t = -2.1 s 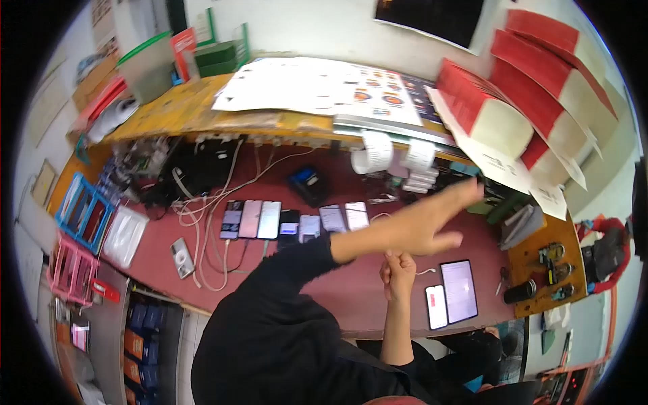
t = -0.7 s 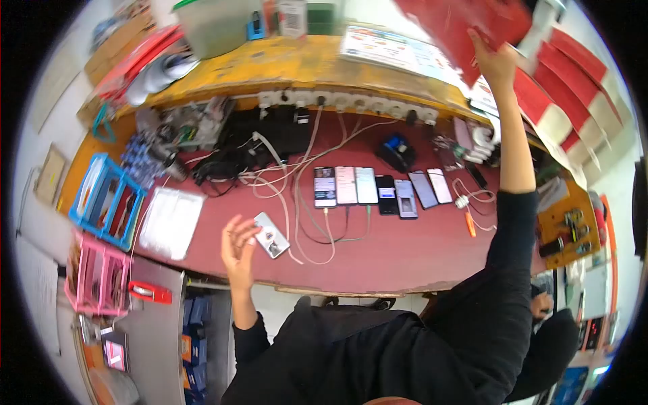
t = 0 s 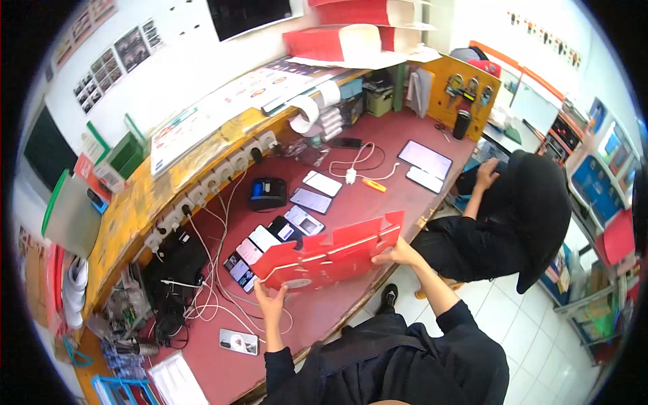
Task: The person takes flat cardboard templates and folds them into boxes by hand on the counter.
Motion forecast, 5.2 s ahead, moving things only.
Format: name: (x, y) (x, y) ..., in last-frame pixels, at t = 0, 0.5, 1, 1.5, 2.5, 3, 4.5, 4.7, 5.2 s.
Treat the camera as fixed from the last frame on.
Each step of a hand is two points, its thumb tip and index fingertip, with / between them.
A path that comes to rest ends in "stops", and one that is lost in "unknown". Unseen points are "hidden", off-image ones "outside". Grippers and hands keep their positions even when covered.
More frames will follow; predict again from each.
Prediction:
stack of flat red-and-white cardboard templates: (329, 253) (343, 279) (367, 282) (350, 252) (386, 240) stops
red-and-white cardboard box: hidden hidden hidden hidden (337, 232) (310, 252) (323, 270) (347, 265) (357, 270)
left hand: (287, 285)/(264, 272) (289, 290)/(283, 287) (300, 275)/(299, 260) (296, 264)/(287, 252) (317, 228)/(337, 218) (319, 278)/(313, 259) (350, 291)/(352, 275) (364, 282)/(368, 270) (374, 272)/(377, 268)
right hand: (374, 260)/(373, 237) (402, 268)/(393, 254) (404, 280)/(405, 262) (393, 259)/(400, 253) (380, 272)/(384, 276) (354, 300)/(359, 282) (347, 313)/(347, 285) (367, 311)/(373, 284) (378, 310)/(382, 291)

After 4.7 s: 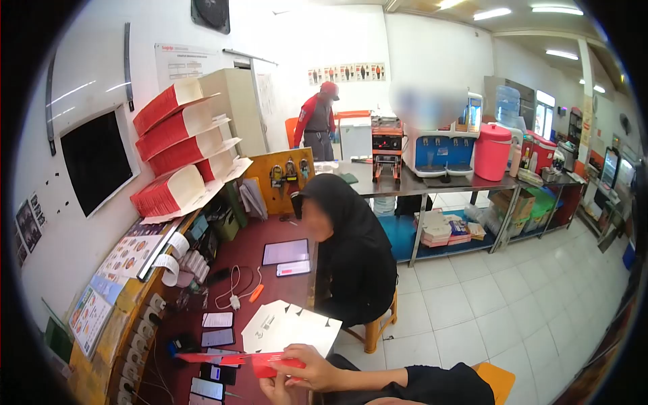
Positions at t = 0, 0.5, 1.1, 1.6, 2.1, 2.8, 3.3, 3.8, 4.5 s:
red-and-white cardboard box: (248, 361) (261, 362) (255, 365) (284, 358) (283, 401) (250, 394) (260, 379) (270, 388) (268, 380)
left hand: (271, 367)/(269, 358) (275, 357)/(277, 353) (280, 355)/(285, 356) (271, 380)/(279, 385) outside outside outside outside outside
right hand: (287, 383)/(272, 363) (298, 378)/(286, 364) (291, 373)/(284, 363) (289, 363)/(283, 350) (280, 404)/(270, 399) (284, 388)/(265, 384) (250, 401)/(258, 394) (262, 402)/(261, 400) outside

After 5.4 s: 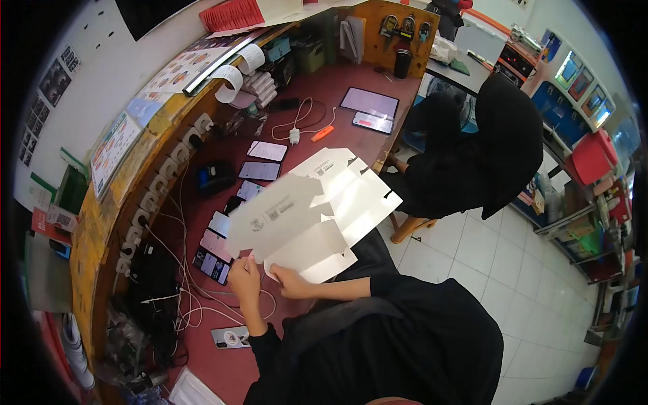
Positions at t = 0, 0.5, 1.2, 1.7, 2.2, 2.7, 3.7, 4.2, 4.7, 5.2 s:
red-and-white cardboard box: (292, 228) (296, 266) (257, 248) (259, 261) (267, 254) (285, 265) (286, 251) (305, 279) (304, 283) (265, 257)
left hand: (251, 260)/(249, 263) (276, 289)/(267, 281) (252, 279)/(251, 269) (245, 281)/(255, 268) (294, 287)/(272, 295) (285, 254)/(286, 244) (287, 257)/(294, 249) (309, 285)/(306, 273) (287, 274)/(277, 261) (272, 292)/(263, 283)
right hand: (280, 284)/(276, 274) (287, 282)/(278, 269) (285, 296)/(264, 271) (304, 257)/(291, 249) (318, 258)/(299, 242) (313, 248)/(306, 232) (305, 251)/(303, 223) (314, 274)/(305, 266) (325, 290)/(310, 273) (304, 228)/(286, 229)

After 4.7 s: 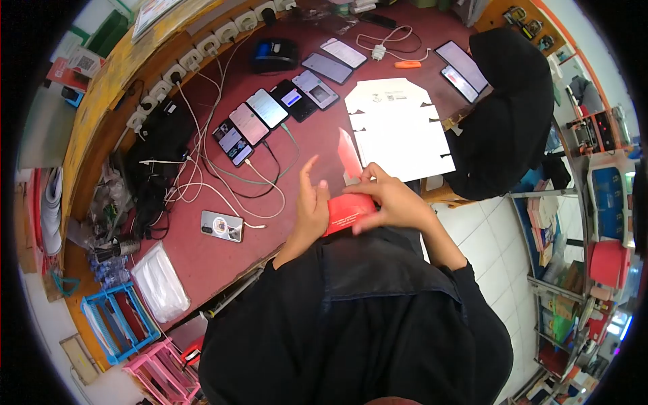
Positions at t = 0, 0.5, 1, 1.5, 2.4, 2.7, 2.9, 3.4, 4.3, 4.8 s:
red-and-white cardboard box: (349, 202) (304, 154) (309, 140) (309, 135) stops
red-and-white cardboard box: hidden hidden hidden hidden (408, 83) (431, 86) (448, 92) (444, 127) (393, 222) (417, 145)
left hand: (323, 183)/(317, 163) (289, 194)/(282, 181) (308, 174)/(292, 170) (412, 179)/(414, 153) (394, 107)/(397, 92) (429, 122)/(447, 117) (464, 144)/(462, 112) (435, 166)/(441, 137) (396, 221)/(395, 190) (363, 166)/(333, 141)
right hand: (359, 220)/(353, 194) (358, 143)/(339, 135) (392, 170)/(412, 149) (432, 187)/(444, 185) (424, 146)/(428, 125) (468, 174)/(483, 156) (452, 186)/(464, 165) (429, 193)/(454, 154) (400, 230)/(397, 208) (459, 195)/(464, 176)

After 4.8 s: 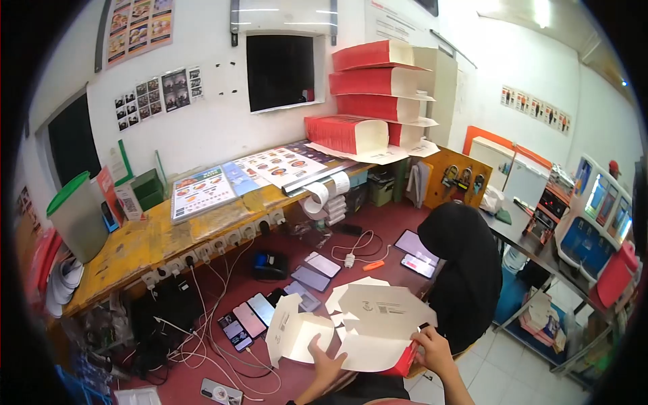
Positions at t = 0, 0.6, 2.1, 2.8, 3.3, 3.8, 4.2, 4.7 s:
red-and-white cardboard box: (377, 329) (380, 333) (388, 335) (385, 348) (406, 343) (436, 358) (411, 381) (367, 336)
left hand: (341, 351)/(317, 336) (347, 347)/(322, 335) (358, 316)/(354, 319) (357, 323)/(359, 321) (377, 329)/(376, 323) (413, 343)/(414, 335) (403, 366)/(405, 354) (359, 372)/(359, 344)
right hand: (416, 351)/(413, 338) (412, 335)/(416, 328) (354, 324)/(358, 319) (347, 336)/(360, 327) (360, 362)/(368, 352) (401, 363)/(411, 351) (381, 361)/(395, 341) (369, 368)/(356, 341)

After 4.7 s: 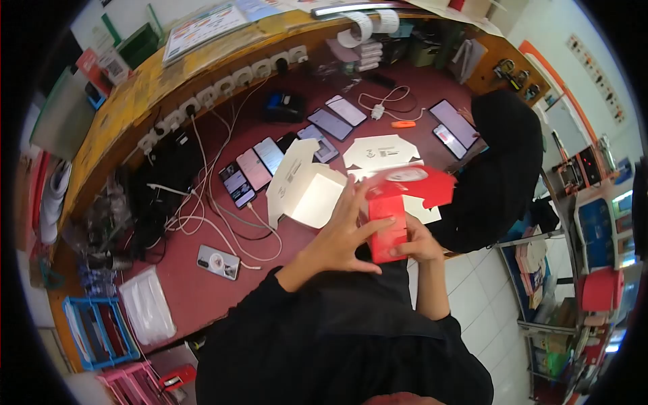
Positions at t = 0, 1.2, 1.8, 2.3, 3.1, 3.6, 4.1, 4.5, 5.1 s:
red-and-white cardboard box: (306, 189) (309, 202) (310, 201) (308, 197) (308, 197) (308, 197) (308, 197) (307, 195) (314, 202)
red-and-white cardboard box: (397, 208) (386, 158) (386, 158) (396, 161) (367, 252) (373, 253) (360, 246) (395, 190) (390, 152)
left hand: (380, 255)/(391, 218) (311, 242)/(317, 237) (313, 241)/(318, 237) (335, 238)/(322, 214) (335, 244)/(335, 231) (340, 249)/(339, 234) (335, 244)/(333, 227) (327, 231)/(319, 212) (316, 241)/(312, 236)
right hand: (391, 252)/(382, 211) (338, 179)/(337, 173) (338, 176)/(338, 162) (368, 177)/(363, 170) (405, 237)/(403, 237) (408, 242)/(401, 240) (396, 235)/(399, 220) (389, 179)/(389, 170) (412, 156)/(414, 148)

